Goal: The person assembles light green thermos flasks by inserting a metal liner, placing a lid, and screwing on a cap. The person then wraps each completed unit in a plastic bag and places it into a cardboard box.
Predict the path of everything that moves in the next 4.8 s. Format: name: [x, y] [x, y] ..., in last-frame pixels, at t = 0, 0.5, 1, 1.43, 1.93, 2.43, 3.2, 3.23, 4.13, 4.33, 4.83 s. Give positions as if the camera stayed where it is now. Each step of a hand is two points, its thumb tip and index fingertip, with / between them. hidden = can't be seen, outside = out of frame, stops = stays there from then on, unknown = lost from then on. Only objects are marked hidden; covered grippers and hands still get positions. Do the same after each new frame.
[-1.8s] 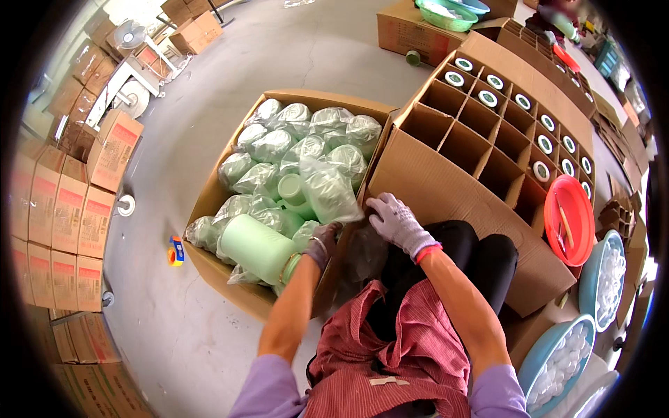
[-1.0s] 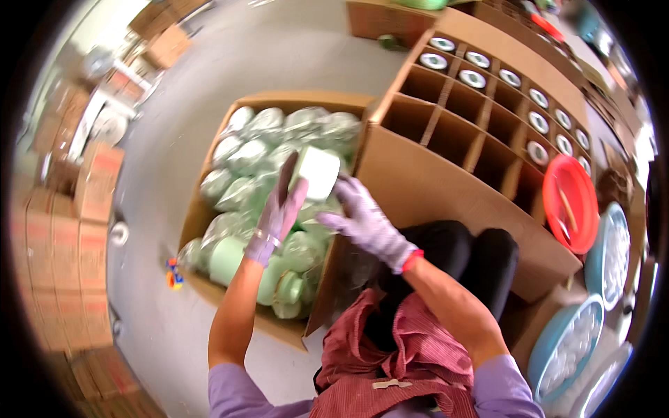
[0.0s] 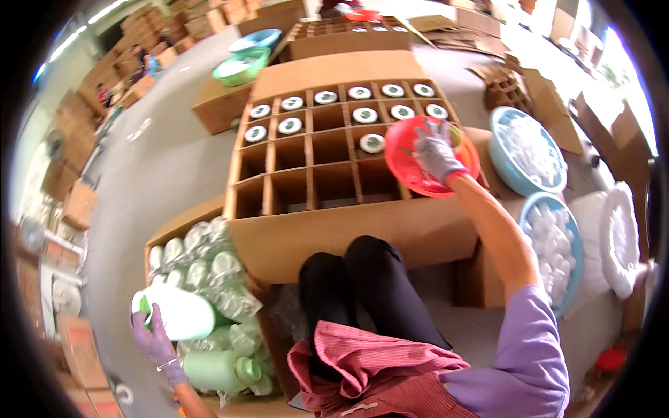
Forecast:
light green thermos body: [176, 312] [296, 311] [297, 263] [260, 240] [276, 245] [306, 243] [300, 244] [299, 245] [369, 349] [368, 342] [366, 339]
wooden-handled trimming knife: [416, 156] [391, 288] [403, 322] [372, 297] [393, 354] [361, 356] [402, 340] [424, 332] [443, 166] stops
left hand: [156, 306]/[152, 313] [326, 342]/[225, 272] [345, 312]/[321, 268] [337, 288]/[330, 273] [349, 305]/[305, 288] [355, 282]/[308, 291] [343, 279]/[299, 256] [339, 277]/[291, 254] [314, 313]/[329, 299] [299, 307]/[311, 287] [314, 350]/[312, 296]
right hand: [418, 156]/[421, 150] [388, 276]/[369, 265] [407, 319]/[400, 305] [378, 308]/[377, 295] [353, 341]/[346, 363] [331, 318]/[320, 330] [355, 309]/[359, 321] [368, 294]/[370, 307] [383, 336]/[376, 322] [398, 310]/[391, 291] [400, 309]/[393, 268]

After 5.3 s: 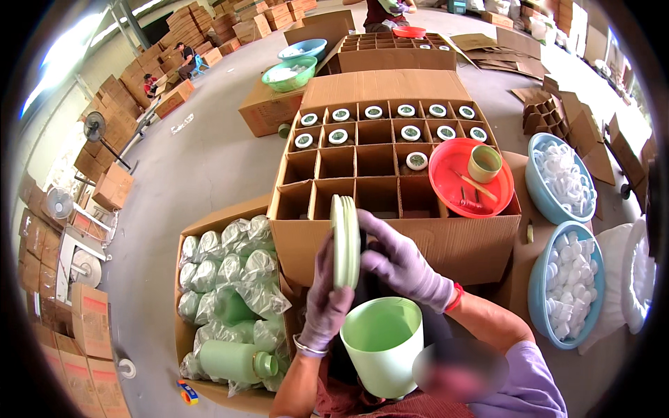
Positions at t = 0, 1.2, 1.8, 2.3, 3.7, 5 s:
light green thermos body: [385, 348] [385, 348] [385, 348] [385, 348] [352, 338] [394, 360]
round green base lid with black center: [345, 243] [357, 203] [357, 203] [357, 203] [357, 203] [364, 246]
shiny silver thermos liner: [416, 162] [411, 164] [344, 213] [351, 279] hidden [389, 346]
left hand: [357, 281]/[348, 247] [390, 289]/[395, 267] [324, 224]/[356, 205] [314, 248]/[334, 230] [320, 338]/[312, 304] [390, 308]/[374, 255]
right hand: [363, 260]/[351, 228] [407, 160]/[414, 143] [381, 225]/[354, 194] [422, 312]/[400, 279] [419, 359]/[407, 329] [367, 266]/[354, 244]

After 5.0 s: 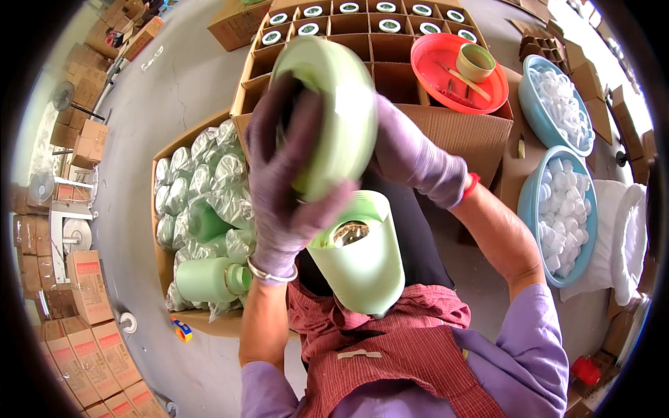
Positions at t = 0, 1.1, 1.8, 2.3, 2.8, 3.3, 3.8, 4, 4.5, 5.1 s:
light green thermos body: [359, 254] [411, 269] [404, 232] [403, 208] [398, 209] [324, 201] [320, 208] [317, 208] [307, 201] [330, 212]
round green base lid with black center: [324, 117] [444, 239] [454, 207] [461, 208] [444, 193] [348, 172] [357, 192] [354, 204] [331, 185] [364, 186]
small red-handled tool: [458, 98] [458, 98] [458, 98] [458, 98] [458, 98] [458, 98] [458, 98] [453, 97] [435, 92] [382, 151]
left hand: [352, 181]/[326, 109] [354, 240]/[359, 231] [353, 226]/[363, 205] [376, 235]/[391, 211] [339, 196]/[352, 182] [257, 194]/[264, 184] [259, 185]/[266, 185] [256, 189]/[260, 183] [250, 182]/[259, 182] [264, 214]/[265, 200]
right hand: [323, 131]/[310, 113] [443, 257]/[462, 233] [459, 197]/[439, 163] [457, 157]/[424, 157] [453, 159]/[428, 135] [434, 91]/[434, 79] [358, 214]/[320, 156] [408, 113]/[406, 94] [421, 108]/[420, 102] [374, 178]/[375, 166]

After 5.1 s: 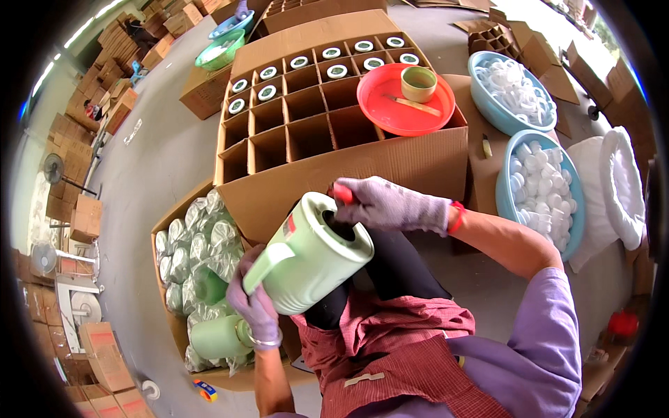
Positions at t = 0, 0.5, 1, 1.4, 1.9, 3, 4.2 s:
light green thermos body: [311, 256] [346, 286] [276, 235] [277, 228] [270, 221] [275, 220] [335, 300]
light green cup cap: [418, 84] [418, 84] [418, 84] [418, 84] [418, 84] [354, 203] [335, 248]
round green base lid with black center: [338, 227] [326, 255] hidden hidden hidden hidden hidden
shiny silver thermos liner: hidden hidden [330, 252] [323, 216] hidden hidden hidden
small red-handled tool: [341, 194] [390, 121] [408, 124] [408, 124] [408, 124] [408, 124] hidden
white plastic stopper: hidden hidden [532, 157] [513, 143] [360, 187] hidden hidden
left hand: [256, 268]/[256, 256] [312, 313]/[315, 290] [254, 276]/[266, 269] [270, 275]/[272, 274] [277, 267]/[281, 253] [276, 261]/[285, 252] [220, 276]/[209, 269]
right hand: [340, 219]/[340, 208] [401, 118]/[404, 113] [530, 166]/[527, 159] [513, 152]/[513, 136] [356, 185]/[357, 178] [363, 222]/[359, 160] [340, 245]/[320, 230]

